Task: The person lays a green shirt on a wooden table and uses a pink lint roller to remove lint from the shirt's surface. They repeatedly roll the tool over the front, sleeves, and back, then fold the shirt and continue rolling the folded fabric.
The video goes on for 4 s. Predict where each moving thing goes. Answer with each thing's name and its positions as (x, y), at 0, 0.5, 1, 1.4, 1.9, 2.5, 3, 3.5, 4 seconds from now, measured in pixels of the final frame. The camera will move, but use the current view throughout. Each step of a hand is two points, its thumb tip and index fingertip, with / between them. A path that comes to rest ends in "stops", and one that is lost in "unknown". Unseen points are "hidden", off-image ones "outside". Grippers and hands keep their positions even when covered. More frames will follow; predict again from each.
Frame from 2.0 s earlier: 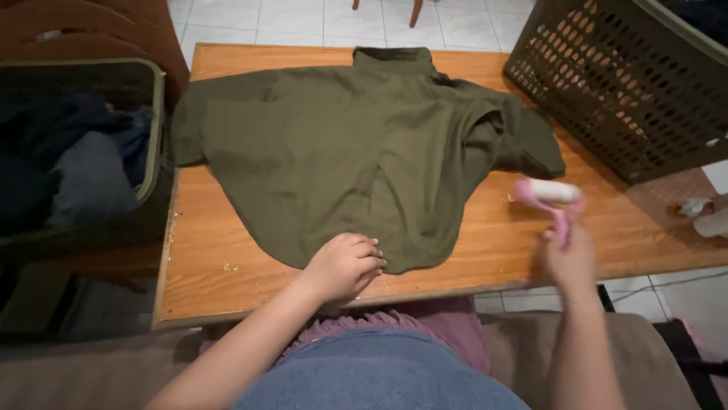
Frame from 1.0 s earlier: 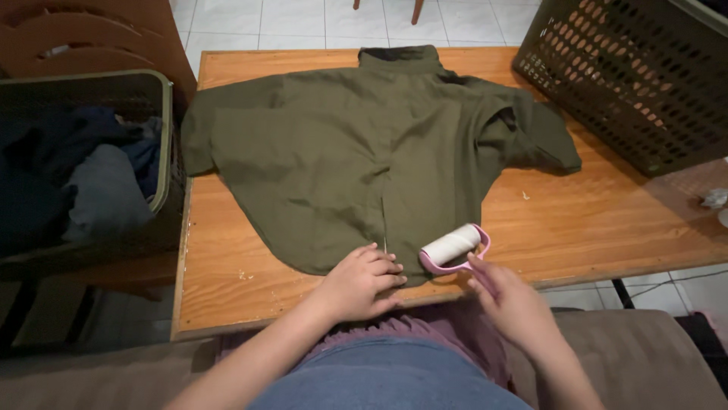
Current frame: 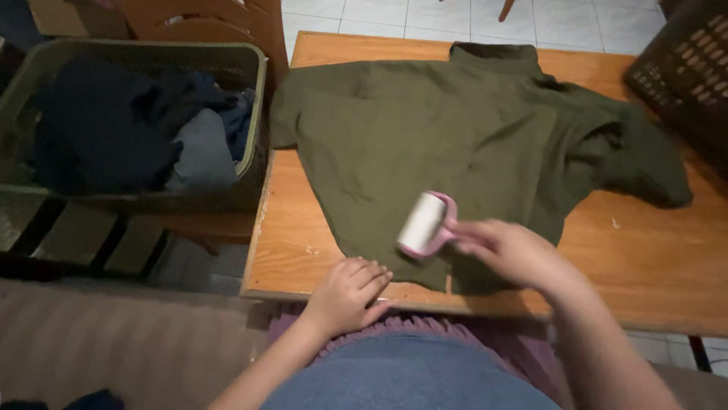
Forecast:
olive green shirt: (453, 162) (453, 162) (453, 162) (453, 162) (453, 162) (453, 162) (453, 162) (453, 162) (467, 159)
pink lint roller: (439, 229) (339, 171) (481, 263) (405, 245) (510, 252) (463, 189) (473, 187) (520, 265) outside
left hand: (391, 304)/(389, 276) (393, 297)/(390, 280) (387, 297)/(380, 285) (377, 289)/(371, 283) (441, 322)/(458, 274) (450, 330)/(464, 288) (452, 330)/(465, 287) (455, 308)/(471, 276) (473, 257)/(473, 243)
right hand: (455, 246)/(444, 224) (356, 190)/(349, 172) (502, 286)/(487, 260) (439, 260)/(421, 240) (529, 294)/(529, 262) (473, 210)/(471, 190) (480, 212)/(479, 191) (538, 290)/(528, 264) outside

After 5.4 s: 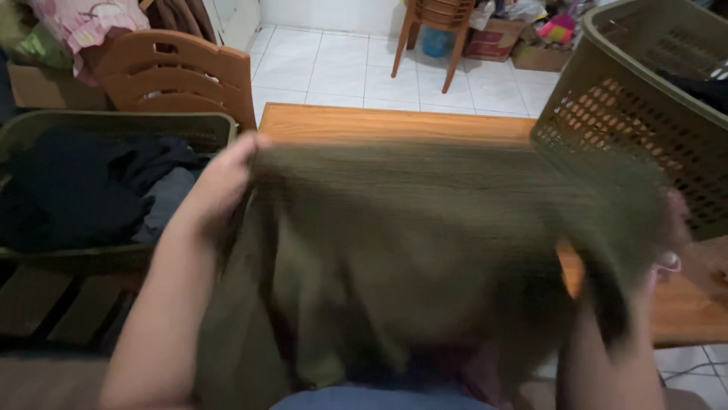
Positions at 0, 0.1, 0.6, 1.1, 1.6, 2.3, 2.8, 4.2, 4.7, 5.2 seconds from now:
olive green shirt: (421, 245) (388, 203) (361, 212) (371, 211) (375, 213) (399, 217) (358, 220) (356, 199) (393, 210) (379, 207)
pink lint roller: (667, 265) (667, 265) (667, 265) (667, 265) (667, 265) (667, 265) (667, 265) (667, 265) (667, 265) (633, 237)
left hand: (265, 181)/(264, 167) (276, 159)/(262, 125) (329, 276)/(315, 231) (308, 291)/(292, 252) (307, 264)/(304, 258) (387, 248)/(390, 215) (331, 251)/(325, 213) (383, 212)/(371, 170) (364, 317)/(379, 300) (371, 260)/(371, 228)
right hand: (691, 189)/(616, 147) (591, 168)/(564, 134) (452, 286)/(445, 257) (444, 284)/(479, 279) (496, 208)/(494, 197) (473, 284)/(504, 250) (497, 292)/(499, 279) (457, 237)/(451, 182) (529, 362)/(521, 316) (620, 272)/(637, 248)

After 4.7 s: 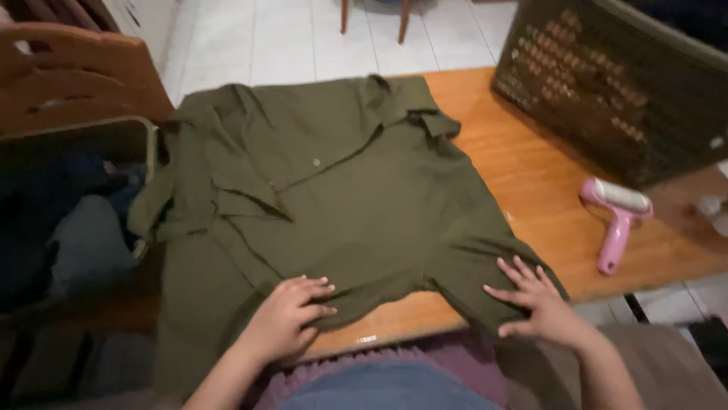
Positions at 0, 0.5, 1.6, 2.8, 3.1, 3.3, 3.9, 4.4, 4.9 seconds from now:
olive green shirt: (324, 211) (307, 213) stops
pink lint roller: (619, 216) (588, 181) (438, 245) (403, 154) (412, 163) (466, 232) (447, 158) (466, 277) (514, 297)
left hand: (321, 330)/(334, 308) (318, 264)/(313, 228) (299, 292)/(244, 245) (403, 280)/(391, 227) (405, 282)/(394, 229) (405, 281)/(393, 228) (406, 281)/(395, 226) (364, 302)/(360, 261) (353, 320)/(346, 266)
right hand: (501, 329)/(487, 283) (580, 215)/(595, 187) (457, 247)/(449, 234) (414, 164)/(418, 154) (423, 170)/(427, 163) (477, 243)/(483, 229) (460, 168)/(465, 160) (500, 288)/(488, 269) (538, 305)/(527, 290)

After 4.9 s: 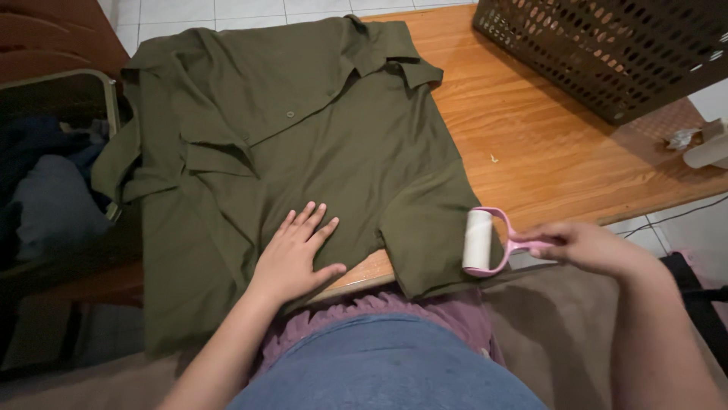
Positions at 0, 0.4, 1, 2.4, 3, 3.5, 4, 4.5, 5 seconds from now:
olive green shirt: (293, 165) (293, 165) (271, 159) (254, 204) (216, 66) (275, 118) (265, 152) stops
pink lint roller: (496, 243) (343, 205) (520, 167) (538, 148) (538, 148) (538, 148) (538, 148) (525, 139) (366, 216)
left hand: (343, 269)/(334, 218) (327, 264)/(310, 229) (283, 190)/(272, 168) (102, 294)/(117, 238) outside (103, 209)/(101, 163) (325, 266)/(321, 223) (306, 267)/(287, 218) (314, 280)/(248, 204)
right hand: (519, 249)/(508, 238) (371, 216)/(362, 200) (528, 191)/(529, 174) (417, 237)/(397, 218) outside (502, 160)/(485, 136) (431, 214)/(438, 184) (515, 168)/(537, 138) (394, 202)/(391, 199)

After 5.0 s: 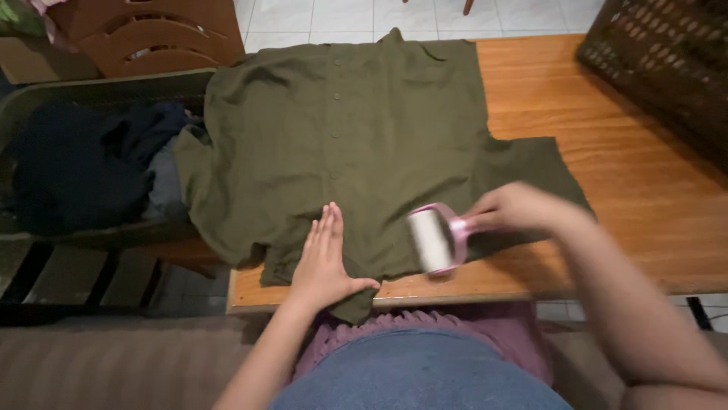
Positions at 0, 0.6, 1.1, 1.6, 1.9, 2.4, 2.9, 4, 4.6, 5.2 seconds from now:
pink lint roller: (446, 235) (382, 240) (571, 210) (498, 157) (560, 230) (530, 160) (502, 201) (394, 156) (441, 203) (442, 142)
left hand: (378, 288)/(332, 205) (346, 250)/(349, 222) (455, 239)/(442, 191) (466, 264)/(445, 199) (467, 263)/(446, 198) (464, 266)/(446, 202) (434, 228)/(419, 186) (355, 255)/(324, 205) (352, 258)/(322, 206) (431, 235)/(392, 179)
right hand: (470, 225)/(466, 222) (396, 231)/(398, 230) (585, 244)/(581, 219) (508, 177)/(507, 161) (573, 257)/(570, 234) (550, 181)/(544, 163) (531, 227)/(525, 206) (417, 175)/(413, 160) (466, 223)/(461, 206) (446, 161)/(444, 147)

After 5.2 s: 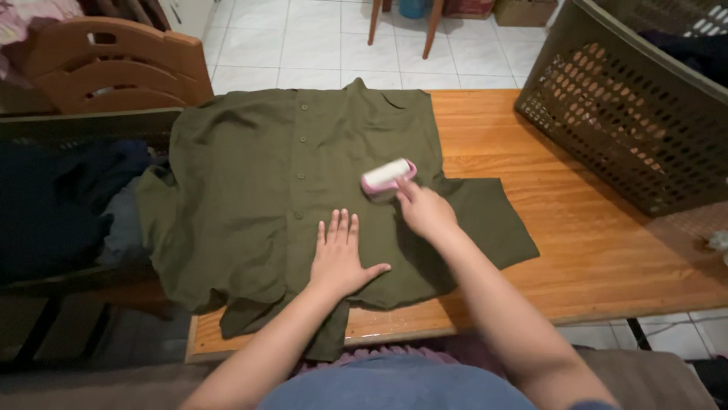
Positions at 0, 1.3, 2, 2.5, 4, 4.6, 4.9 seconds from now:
olive green shirt: (316, 203) (316, 203) (316, 203) (316, 203) (316, 203) (343, 198) (342, 206)
pink lint roller: (392, 182) (385, 152) (372, 278) (433, 278) (400, 265) (581, 219) (589, 231)
left hand: (388, 269)/(350, 215) (389, 265)/(351, 213) (318, 243)/(315, 237) (293, 314)/(251, 250) (223, 308)/(237, 283) (325, 302)/(319, 277) (291, 307)/(276, 274)
right hand: (400, 197)/(399, 184) (396, 165)/(394, 154) (406, 285)/(392, 267) (461, 284)/(448, 272) (423, 271)/(413, 258) (551, 238)/(585, 213) (448, 296)/(448, 258)

